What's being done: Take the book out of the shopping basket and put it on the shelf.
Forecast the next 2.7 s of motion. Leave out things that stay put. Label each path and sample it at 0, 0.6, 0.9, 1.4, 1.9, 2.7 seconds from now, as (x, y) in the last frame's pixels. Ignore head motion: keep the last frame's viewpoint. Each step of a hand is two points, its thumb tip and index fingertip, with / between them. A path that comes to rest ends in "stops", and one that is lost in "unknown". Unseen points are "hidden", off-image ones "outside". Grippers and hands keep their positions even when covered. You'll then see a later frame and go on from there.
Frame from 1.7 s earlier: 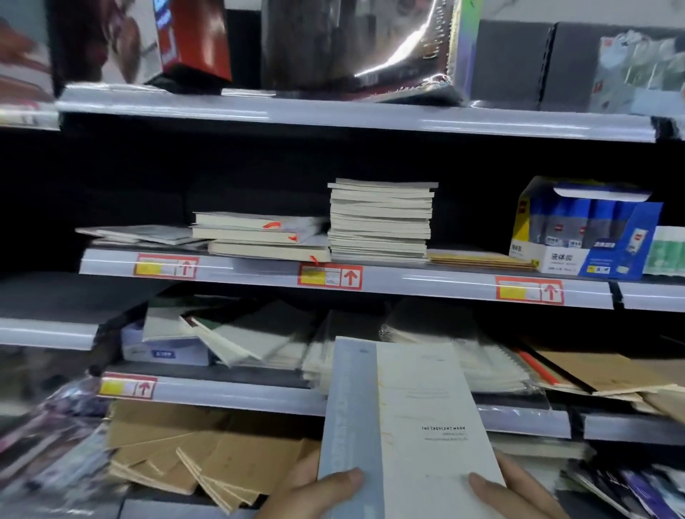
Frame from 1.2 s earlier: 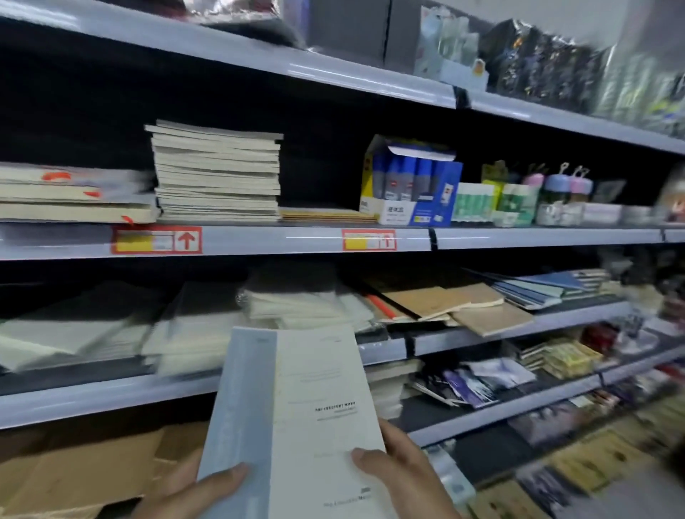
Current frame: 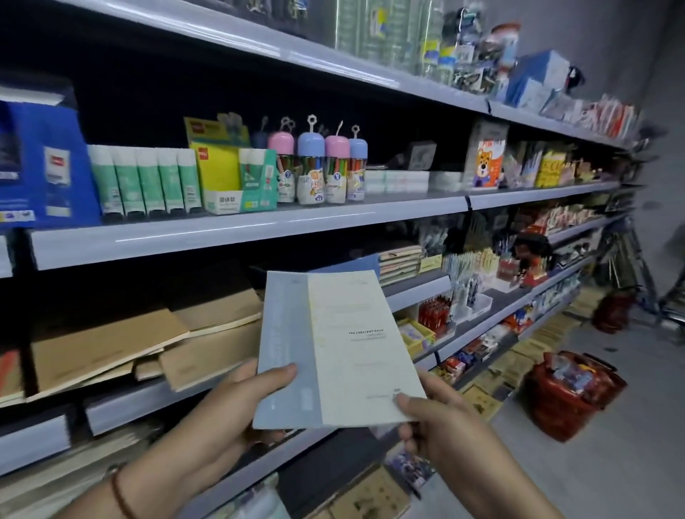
blue and white notebook: (334, 345) (337, 268) (337, 270) (353, 272) hidden hidden
left hand: (301, 369)/(306, 363) (315, 278)/(306, 263) (324, 282)/(308, 273) outside/(264, 499) outside outside
right hand: (393, 399)/(387, 369) (369, 270)/(372, 264) (365, 271)/(365, 270) (338, 441)/(317, 426) outside outside

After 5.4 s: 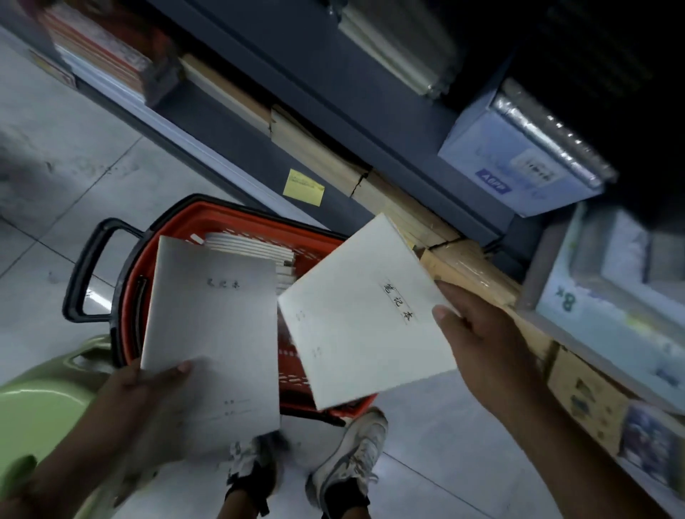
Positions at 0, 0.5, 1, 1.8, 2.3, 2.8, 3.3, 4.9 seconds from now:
plain white notebook: (369, 316) (444, 455) hidden hidden hidden hidden hidden hidden
right hand: (441, 302)/(424, 277) (664, 326)/(629, 302) unknown

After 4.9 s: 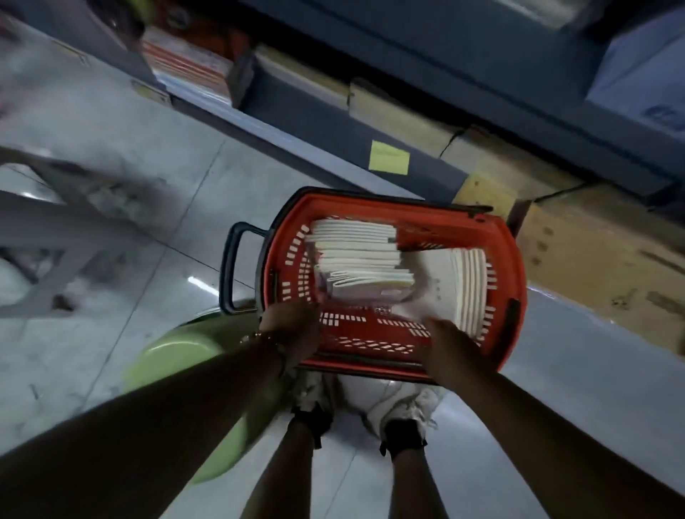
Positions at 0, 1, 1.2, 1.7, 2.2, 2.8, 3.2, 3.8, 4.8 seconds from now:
pale pink notebook with oval emblem: (369, 293) (386, 304) (398, 293) hidden hidden hidden hidden hidden hidden
left hand: (322, 315)/(318, 300) (347, 288)/(356, 288) (347, 246)/(352, 252) unknown
right hand: (416, 345)/(419, 318) (404, 317)/(407, 299) (431, 297)/(423, 283) unknown

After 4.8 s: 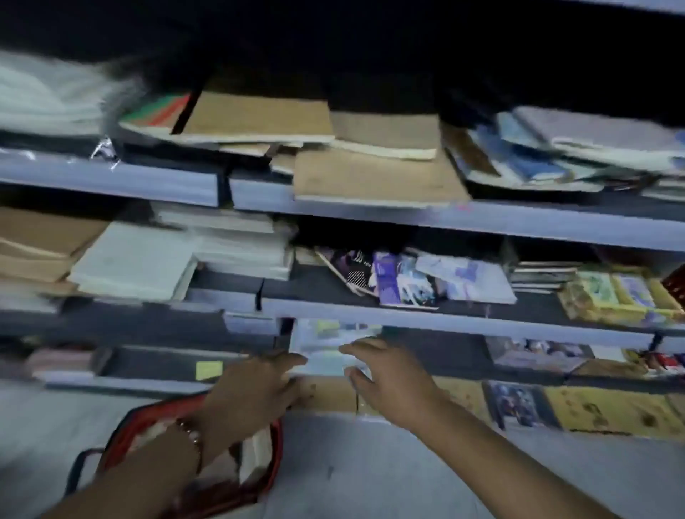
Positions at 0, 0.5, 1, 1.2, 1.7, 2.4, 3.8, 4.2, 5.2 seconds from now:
blue and white notebook: hidden hidden (193, 470) (203, 471) (203, 478) (164, 379) (555, 102) (530, 127) hidden
right hand: (349, 366)/(340, 349) (161, 501)/(168, 480) (192, 463)/(203, 445) (199, 462)/(208, 441) (199, 472)/(201, 466) (117, 384)/(130, 366) (675, 111)/(665, 103) (620, 109)/(626, 113) (327, 399)/(321, 384)

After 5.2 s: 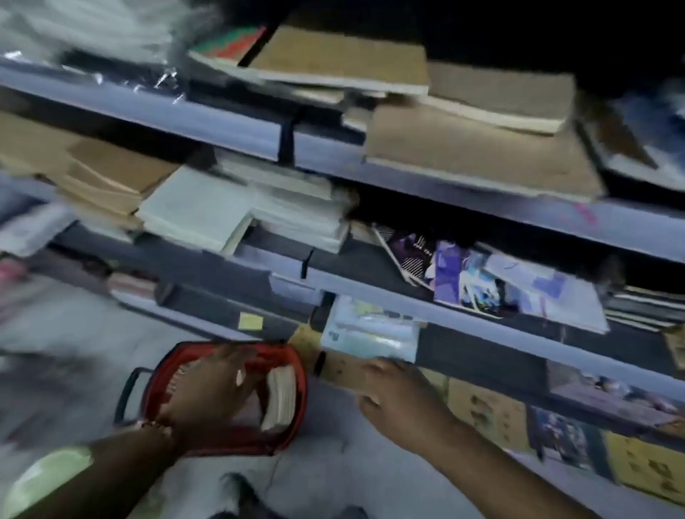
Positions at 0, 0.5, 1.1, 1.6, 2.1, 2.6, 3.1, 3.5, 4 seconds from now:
lavender notebook with oval emblem: (224, 405) (224, 405) (226, 405) (224, 415) (160, 361) (132, 289) (313, 250) outside outside
right hand: (358, 389)/(354, 371) (236, 437)/(246, 422) (239, 398)/(249, 387) (235, 411)/(246, 393) (182, 349)/(180, 341) (146, 275)/(154, 259) (365, 327)/(363, 274) outside outside

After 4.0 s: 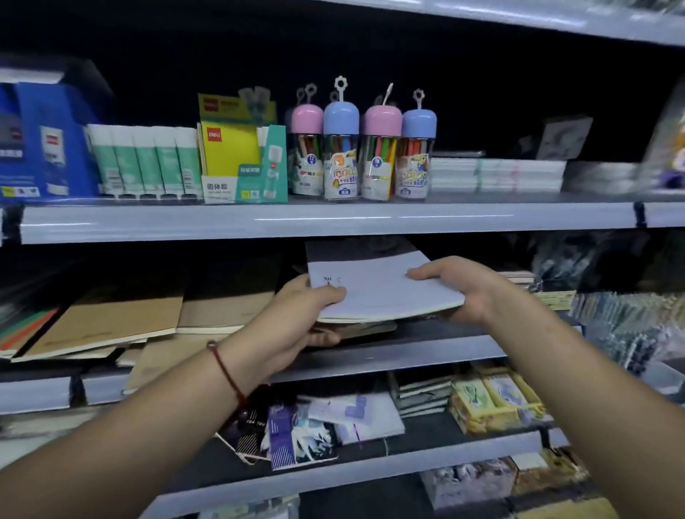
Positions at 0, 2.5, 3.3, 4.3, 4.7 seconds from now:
lavender notebook with oval emblem: (375, 278) hidden hidden hidden (374, 301)
left hand: (345, 291)/(346, 280) outside outside outside outside
right hand: (407, 281)/(404, 284) outside outside outside outside

